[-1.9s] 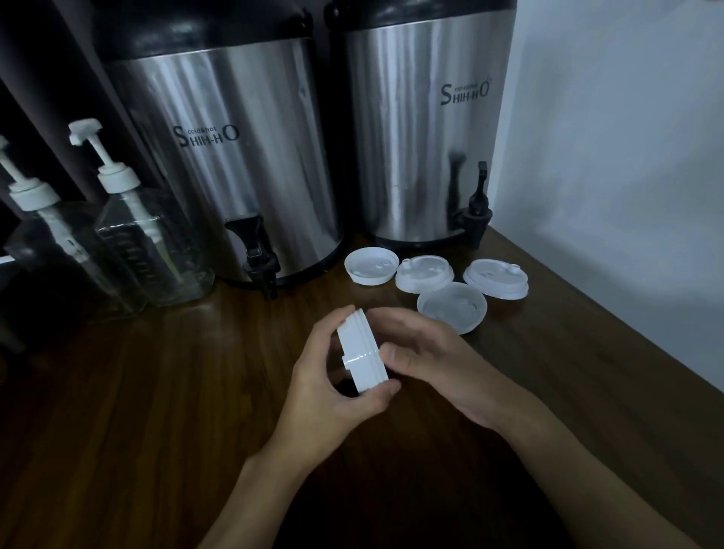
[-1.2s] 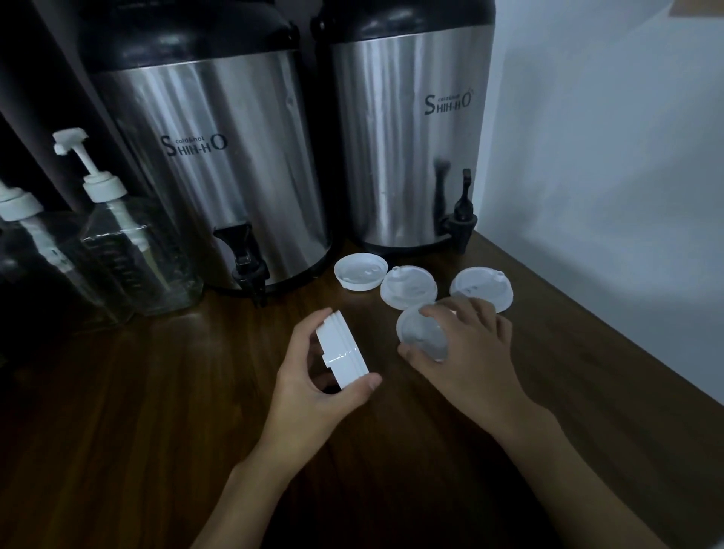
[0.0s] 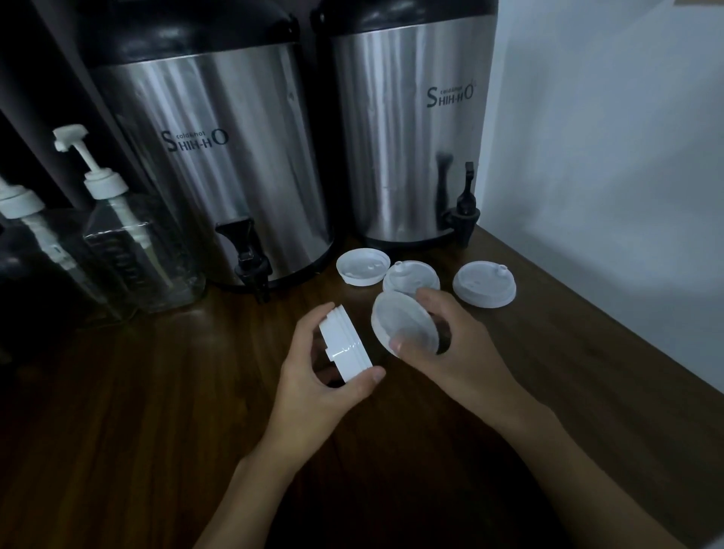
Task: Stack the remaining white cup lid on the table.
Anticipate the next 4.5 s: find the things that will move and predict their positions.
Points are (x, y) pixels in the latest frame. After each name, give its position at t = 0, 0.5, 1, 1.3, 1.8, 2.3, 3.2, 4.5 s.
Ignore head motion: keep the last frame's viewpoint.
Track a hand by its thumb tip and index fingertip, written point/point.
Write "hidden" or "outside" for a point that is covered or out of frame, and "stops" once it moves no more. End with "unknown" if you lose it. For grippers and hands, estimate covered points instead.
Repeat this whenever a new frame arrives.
stack of white cup lids: (345, 344) (352, 345) (362, 352) (359, 354) (354, 350) stops
white cup lid: (404, 325) (365, 340) (374, 347) (371, 348) hidden hidden hidden hidden
white cup lid: (484, 284) (484, 284) (484, 284) (484, 284) (465, 301) (450, 323) (408, 318) (367, 341)
left hand: (384, 378)/(339, 303) (386, 375)/(346, 305) (396, 392)/(356, 309) (392, 387)/(360, 310) (390, 384)/(354, 308) (390, 386)/(353, 310) (390, 383)/(355, 308) (386, 381)/(348, 309)
right hand: (392, 342)/(404, 297) (373, 362)/(376, 306) (374, 355)/(375, 308) (374, 352)/(370, 313) (431, 318)/(457, 278) (420, 337)/(453, 281) (396, 332)/(420, 280) (371, 347)/(353, 340)

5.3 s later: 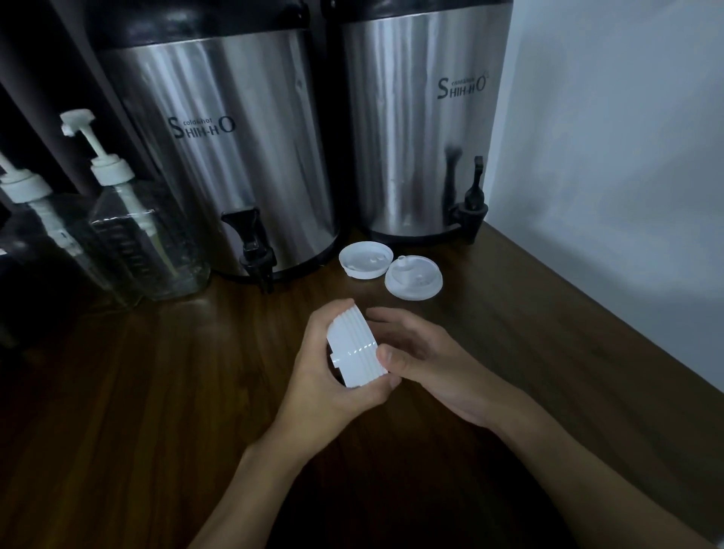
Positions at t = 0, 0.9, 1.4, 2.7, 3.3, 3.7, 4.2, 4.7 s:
stack of white cup lids: (355, 346) (337, 325) (336, 325) (332, 322) (342, 330) (340, 328) (313, 315) (311, 315)
white cup lid: (413, 277) (409, 299) (401, 291) (344, 311) (355, 318) (351, 318) hidden hidden
white cup lid: (365, 259) (365, 259) (365, 259) (365, 259) (365, 259) (365, 259) (364, 261) (366, 286)
left hand: (397, 380)/(358, 302) (381, 353)/(336, 285) (379, 354)/(337, 287) (374, 346)/(331, 285) (384, 359)/(344, 290) (378, 355)/(339, 291) (360, 339)/(309, 280) (358, 341)/(309, 282)
right hand: (375, 348)/(366, 313) (390, 314)/(413, 264) (381, 296)/(410, 246) (361, 334)/(345, 308) (355, 333)/(350, 295) (354, 323)/(352, 297) (354, 296)/(363, 260) (356, 294)/(374, 257)

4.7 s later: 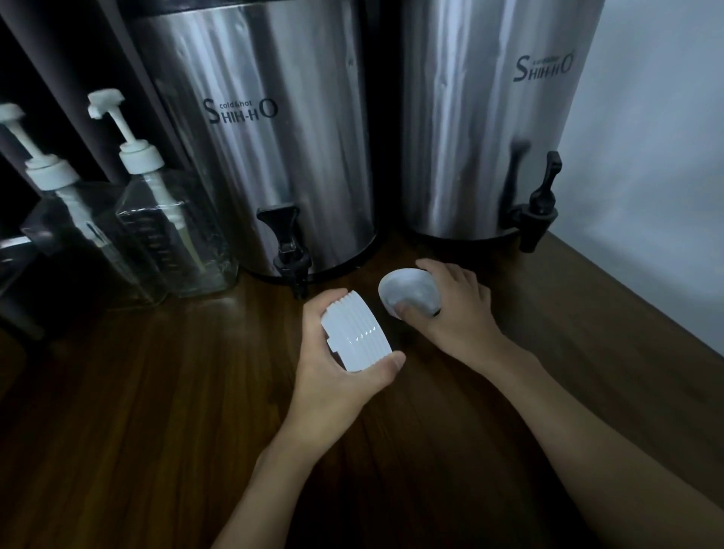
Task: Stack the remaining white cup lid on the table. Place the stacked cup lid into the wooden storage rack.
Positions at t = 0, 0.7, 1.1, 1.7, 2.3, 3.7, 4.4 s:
stack of white cup lids: (355, 332) (353, 331) (354, 333) (369, 338) (376, 345) hidden hidden
white cup lid: (408, 293) (402, 307) (391, 320) (388, 329) (393, 337) hidden hidden
left hand: (408, 364)/(353, 294) (410, 363)/(351, 290) (409, 364)/(356, 293) (415, 373)/(368, 295) (423, 382)/(380, 303) unknown
right hand: (398, 303)/(417, 261) (398, 319)/(422, 267) (400, 329)/(395, 292) (397, 354)/(379, 307) (396, 356)/(367, 309) outside unknown

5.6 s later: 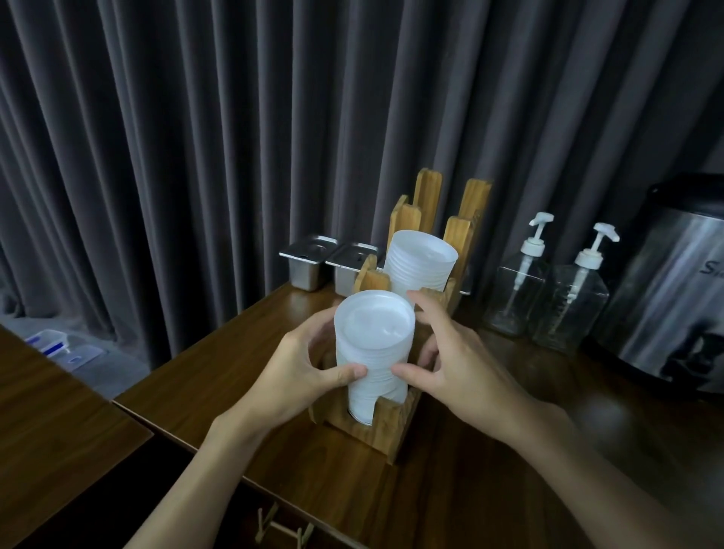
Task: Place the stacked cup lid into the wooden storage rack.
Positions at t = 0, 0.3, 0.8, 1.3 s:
stack of white cup lids: (374, 334) (373, 336) (379, 343) (383, 346)
left hand: (369, 368)/(357, 307) (367, 349)/(355, 294) (377, 363)/(362, 304) (395, 353)/(373, 281)
right hand: (385, 374)/(403, 294) (393, 365)/(408, 290) (391, 367)/(410, 307) (409, 360)/(428, 295)

